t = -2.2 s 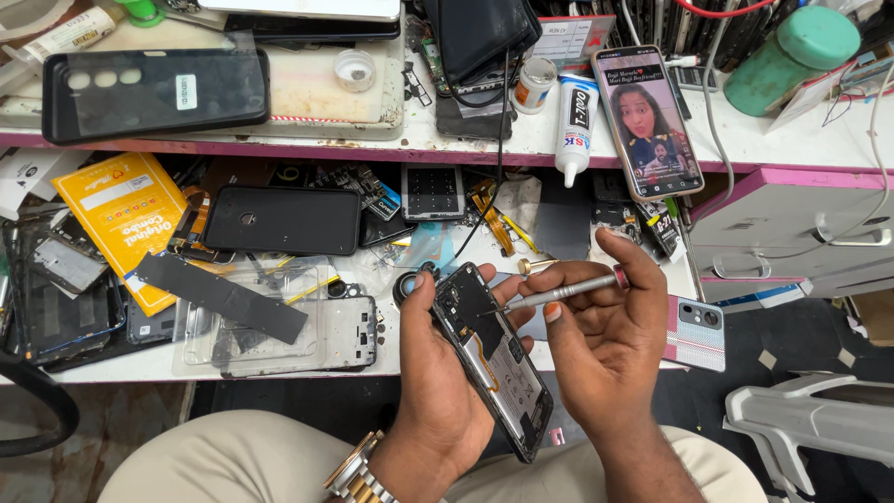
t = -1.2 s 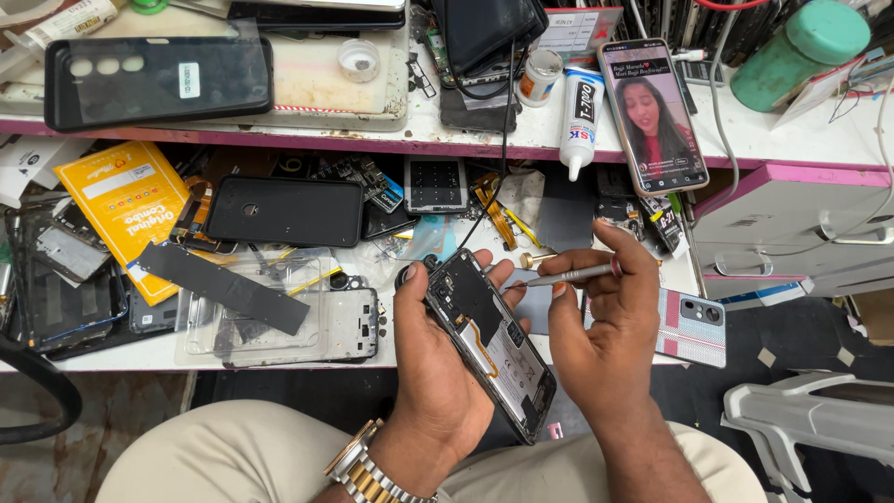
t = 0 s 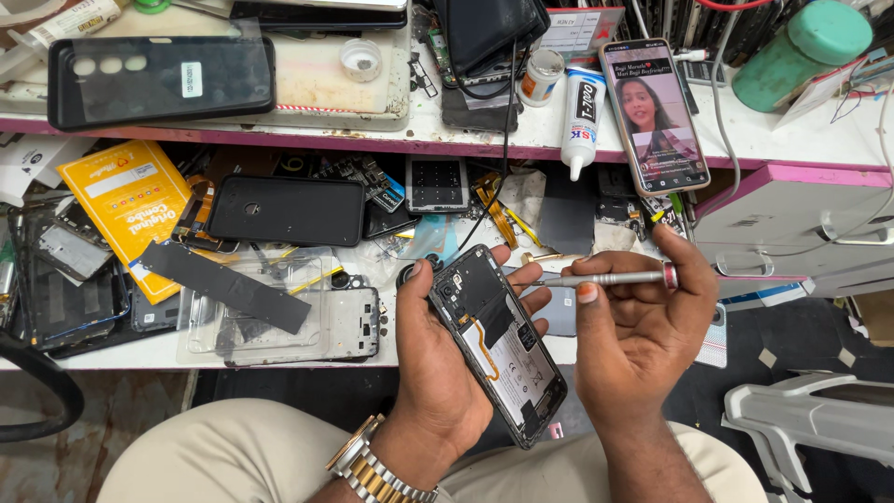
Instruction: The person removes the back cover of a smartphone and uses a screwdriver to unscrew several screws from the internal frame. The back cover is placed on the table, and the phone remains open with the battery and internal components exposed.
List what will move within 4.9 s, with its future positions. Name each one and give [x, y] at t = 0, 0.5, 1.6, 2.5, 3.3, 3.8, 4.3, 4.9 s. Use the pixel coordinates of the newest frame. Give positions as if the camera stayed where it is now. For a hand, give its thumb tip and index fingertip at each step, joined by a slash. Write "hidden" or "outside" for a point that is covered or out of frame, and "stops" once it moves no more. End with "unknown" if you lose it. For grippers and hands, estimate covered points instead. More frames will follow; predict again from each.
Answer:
silver precision screwdriver with pink cap: [608, 279] [588, 276] [583, 276] [583, 276] [601, 277] [580, 277] [604, 272] [595, 273]
left hand: [419, 264]/[506, 254] [421, 264]/[511, 254] [429, 268]/[515, 268] [430, 263]/[515, 265] [425, 264]/[508, 258] [415, 262]/[498, 253] [426, 265]/[507, 259] [455, 268]/[535, 275]
right hand: [591, 285]/[662, 242] [574, 285]/[639, 240] [572, 286]/[607, 240] [576, 283]/[627, 230] [590, 281]/[650, 225] [579, 287]/[618, 228] [594, 280]/[666, 240] [575, 277]/[637, 238]

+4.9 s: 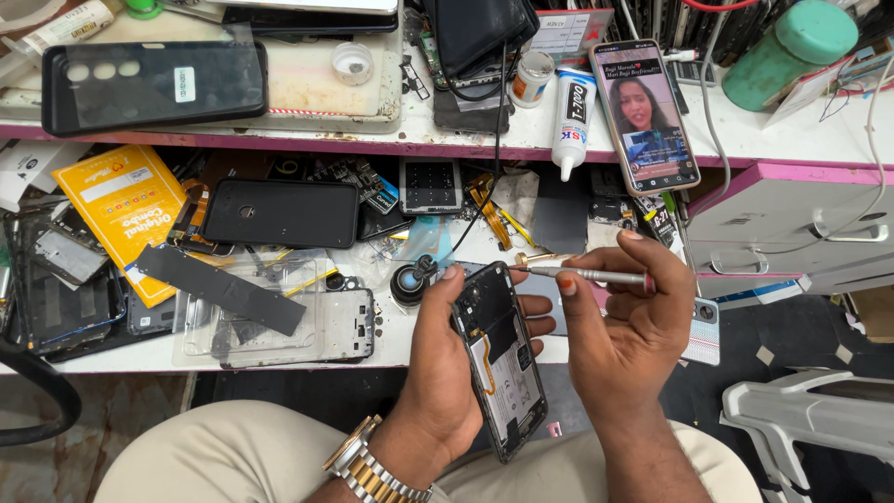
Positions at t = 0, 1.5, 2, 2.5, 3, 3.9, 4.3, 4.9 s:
right hand: [568, 278]/[628, 239] [572, 277]/[623, 236] [567, 280]/[614, 239] [568, 278]/[621, 230] [573, 281]/[624, 232] [579, 285]/[643, 224] [590, 284]/[658, 231] [580, 282]/[637, 234]

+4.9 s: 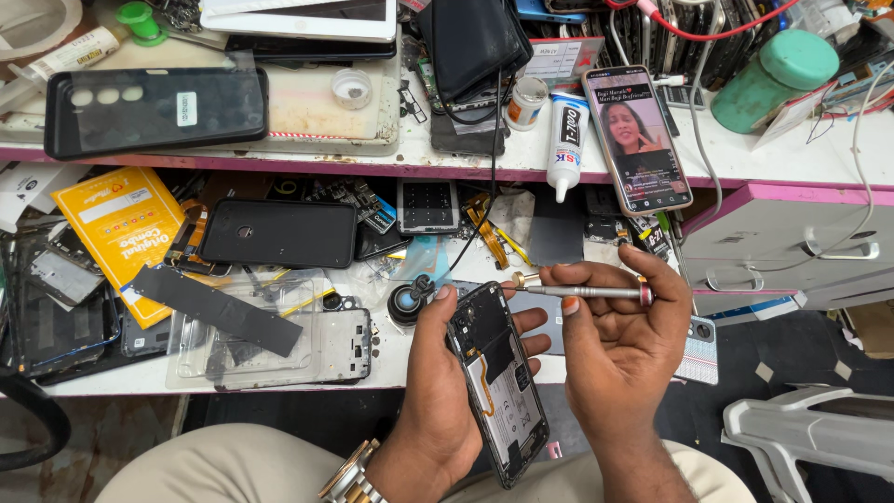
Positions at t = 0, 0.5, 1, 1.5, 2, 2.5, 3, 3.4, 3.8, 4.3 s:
opened smartphone with exposed battery: [497, 383] [491, 372] [486, 360] [485, 361] [487, 364] [491, 372] [495, 382] stops
silver precision screwdriver with pink cap: [583, 291] [593, 293] [582, 295] [624, 262] [613, 253] [560, 307] [564, 303] [567, 297] stops
left hand: [442, 292]/[519, 291] [427, 285]/[498, 276] [414, 286]/[490, 271] [412, 286]/[485, 272] [414, 287]/[487, 274] [416, 286]/[503, 281] [445, 293]/[523, 289] [440, 295]/[519, 290] [439, 293]/[515, 291] [436, 285]/[518, 291]
right hand: [572, 300]/[626, 253] [585, 302]/[634, 249] [574, 304]/[618, 252] [633, 268]/[659, 275] [619, 267]/[646, 253] [575, 312]/[611, 273] [545, 315]/[584, 270] [553, 314]/[589, 264] [554, 310]/[589, 258] [552, 310]/[595, 254]

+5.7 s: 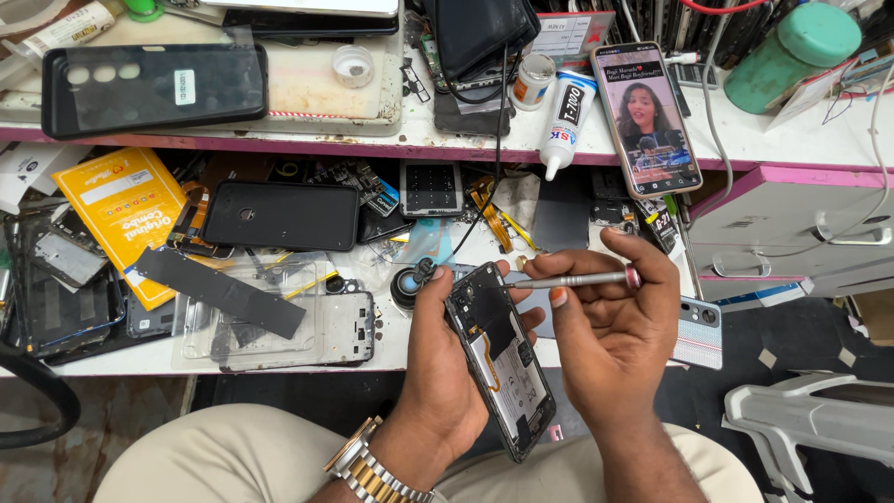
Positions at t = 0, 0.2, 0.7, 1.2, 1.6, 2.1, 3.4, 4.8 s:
opened smartphone with exposed battery: [500, 361] [501, 361] [502, 361] [501, 360] [502, 360] [501, 361] [500, 360] [494, 380]
silver precision screwdriver with pink cap: [573, 279] [569, 279] [570, 279] [572, 278] [571, 278] [570, 276] [590, 277] [527, 297]
left hand: [439, 272]/[511, 267] [441, 273]/[514, 270] [441, 273]/[514, 270] [442, 273]/[514, 270] [444, 272]/[515, 270] [450, 273]/[515, 271] [446, 274]/[513, 273] [489, 284]/[540, 296]
right hand: [562, 288]/[611, 237] [558, 290]/[608, 238] [560, 288]/[608, 239] [563, 287]/[610, 238] [561, 287]/[607, 239] [550, 288]/[600, 232] [573, 286]/[640, 236] [513, 313]/[543, 223]

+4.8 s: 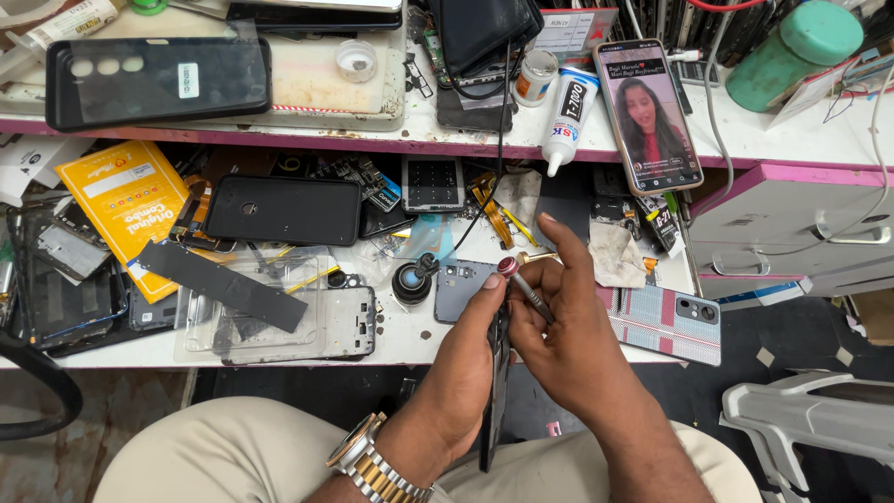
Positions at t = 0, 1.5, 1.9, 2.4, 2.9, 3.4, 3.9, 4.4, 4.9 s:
opened smartphone with exposed battery: [496, 377] [479, 368] [485, 375] [497, 381] [514, 378] stops
silver precision screwdriver with pink cap: [529, 295] [539, 278] [566, 261] [580, 268] [564, 287] [567, 286] [569, 289] [572, 296] [563, 290]
left hand: [492, 281]/[542, 294] [439, 276]/[473, 278] [444, 279]/[479, 284] [450, 278]/[492, 287] [460, 284]/[521, 281] [457, 284]/[529, 284] [425, 269]/[524, 281] [440, 274]/[528, 285] [437, 268]/[526, 285]
right hand: [515, 310]/[547, 220] [534, 292]/[546, 223] [565, 264]/[595, 199] [587, 265]/[629, 229] [575, 290]/[618, 252] [576, 287]/[622, 253] [554, 288]/[611, 245] [542, 306]/[589, 264] [550, 305]/[588, 261]

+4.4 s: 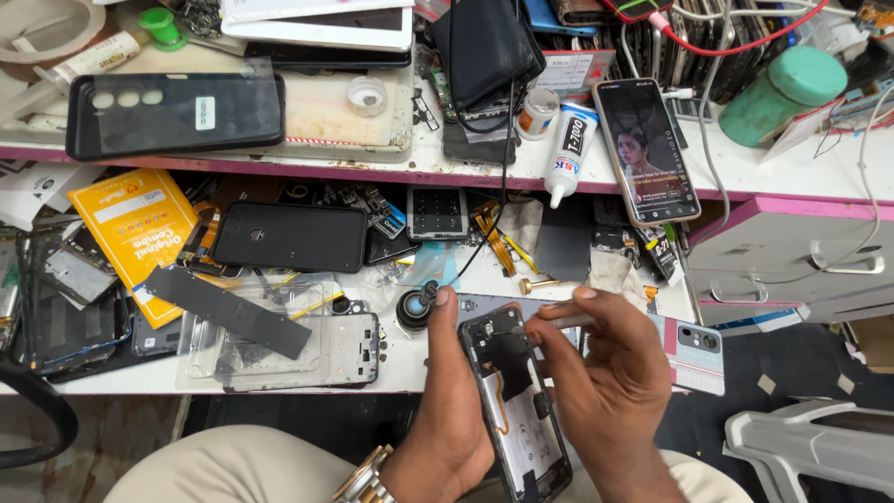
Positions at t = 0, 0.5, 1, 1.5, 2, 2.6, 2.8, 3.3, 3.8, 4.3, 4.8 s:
opened smartphone with exposed battery: [515, 408] [510, 406] [512, 401] [511, 402] [509, 402] [495, 390] [490, 388] [513, 408] [516, 414] stops
silver precision screwdriver with pink cap: [568, 321] [560, 315] [563, 310] [561, 310] [557, 308] [574, 285] [570, 282] [584, 291] [549, 320] [542, 328] [545, 321]
left hand: [441, 299]/[526, 310] [438, 292]/[524, 309] [442, 290]/[526, 305] [442, 295]/[522, 306] [444, 293]/[528, 303] [430, 294]/[488, 296] [428, 297]/[477, 299] [459, 302]/[524, 300] [460, 311]/[524, 309] stops
right hand: [540, 330]/[584, 290] [547, 329]/[583, 287] [559, 324]/[592, 271] [561, 319]/[594, 260] [547, 320]/[598, 250] [556, 300]/[578, 242] [544, 318]/[589, 228] [552, 315]/[631, 246] [512, 344]/[606, 271] [519, 349]/[572, 293] [533, 340]/[578, 275]

